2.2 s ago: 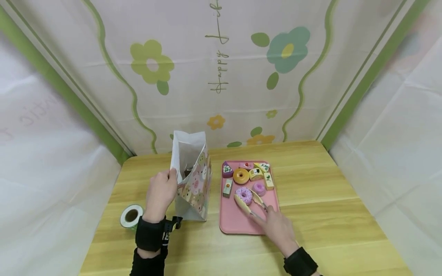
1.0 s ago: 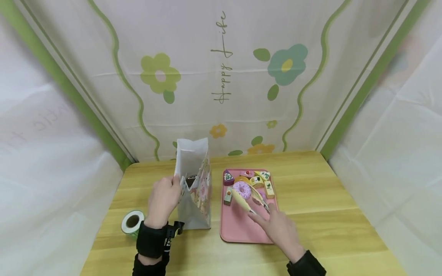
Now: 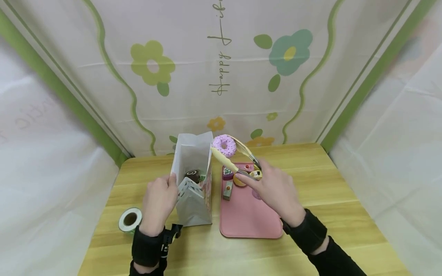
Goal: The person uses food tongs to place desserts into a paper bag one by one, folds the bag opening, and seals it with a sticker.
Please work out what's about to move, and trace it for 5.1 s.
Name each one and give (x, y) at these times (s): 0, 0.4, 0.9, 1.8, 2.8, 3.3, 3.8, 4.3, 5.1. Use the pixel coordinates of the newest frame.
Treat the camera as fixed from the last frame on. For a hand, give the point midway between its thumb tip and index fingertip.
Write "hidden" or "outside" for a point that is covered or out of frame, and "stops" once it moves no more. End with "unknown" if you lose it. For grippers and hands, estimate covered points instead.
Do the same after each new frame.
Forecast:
cream-tipped food tongs: (238, 161) (220, 151) (210, 149) (213, 147) (224, 148) (259, 162) (275, 190) (273, 207) (268, 205)
purple sprinkled donut: (224, 146) (203, 139) (195, 144) (201, 147) hidden hidden hidden hidden hidden
right hand: (247, 177) (232, 166) (221, 159) (221, 159) (236, 160) (267, 178) (284, 202) (281, 218) (275, 218)

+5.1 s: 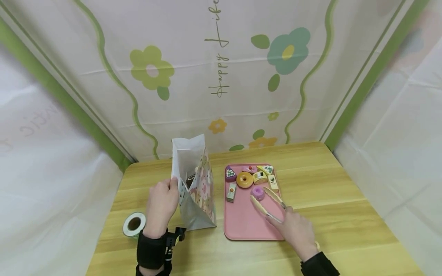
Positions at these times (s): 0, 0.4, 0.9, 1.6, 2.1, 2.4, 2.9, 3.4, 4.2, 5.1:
cream-tipped food tongs: (271, 206) (271, 206) (271, 205) (270, 204) (269, 204) (269, 202) (268, 199) (268, 198) (267, 198) (265, 195)
small pink-purple donut: (258, 192) (258, 192) (258, 192) (258, 188) (257, 188) (258, 185) (256, 181) (256, 179) (255, 179) (251, 175)
right hand: (279, 219) (277, 219) (277, 218) (276, 217) (275, 218) (276, 216) (275, 211) (274, 211) (274, 206) (273, 201)

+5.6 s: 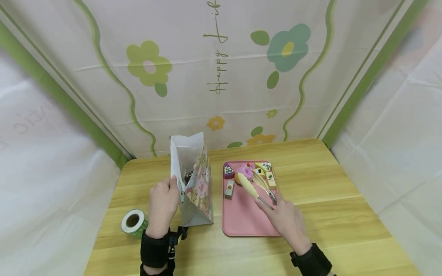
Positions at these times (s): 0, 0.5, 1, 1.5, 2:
cream-tipped food tongs: (260, 191) (252, 180) (236, 166) (220, 159) (208, 158)
small pink-purple donut: (245, 172) (236, 163) (217, 150) (200, 144) (189, 151)
left hand: (175, 183) (174, 185) (169, 186) stops
right hand: (267, 197) (260, 193) (245, 178) (231, 173) (222, 168)

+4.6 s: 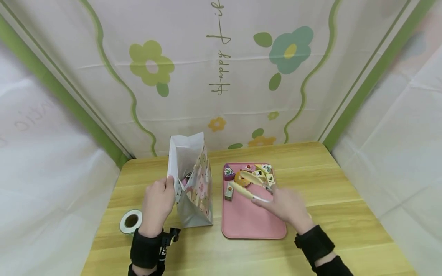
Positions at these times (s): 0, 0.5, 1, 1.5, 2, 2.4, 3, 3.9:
cream-tipped food tongs: (256, 189) (249, 196) (247, 193) stops
right hand: (263, 198) (256, 206) (250, 200) (251, 206) (251, 208) (251, 208) (251, 211) (252, 207)

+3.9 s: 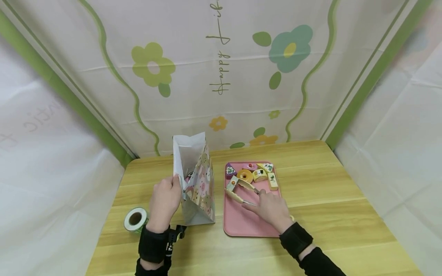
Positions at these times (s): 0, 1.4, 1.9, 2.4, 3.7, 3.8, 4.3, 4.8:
cream-tipped food tongs: (247, 195) (249, 184) (251, 173) (248, 165) (211, 148) (209, 149) (208, 150) (230, 153)
green cake slice with orange topping: (232, 184) (234, 171) (235, 158) (231, 149) (188, 145) (186, 146) hidden hidden
right hand: (253, 206) (254, 190) (259, 180) (257, 176) (223, 160) (220, 160) (219, 160) (240, 165)

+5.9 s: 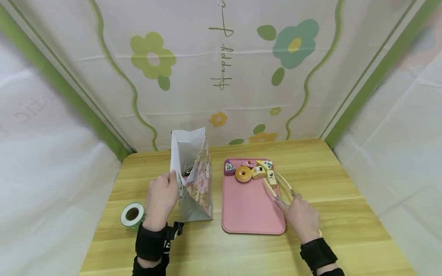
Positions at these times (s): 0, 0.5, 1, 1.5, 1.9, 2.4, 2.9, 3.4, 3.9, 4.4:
yellow rectangular cake slice: (271, 178) (271, 178) (272, 178) (274, 175) (274, 174) (273, 172) (272, 170) (271, 169) (266, 167) (260, 164)
right hand: (287, 206) (286, 207) (287, 208) (288, 205) (289, 205) (289, 204) (287, 204) (287, 203) (285, 201) (281, 199)

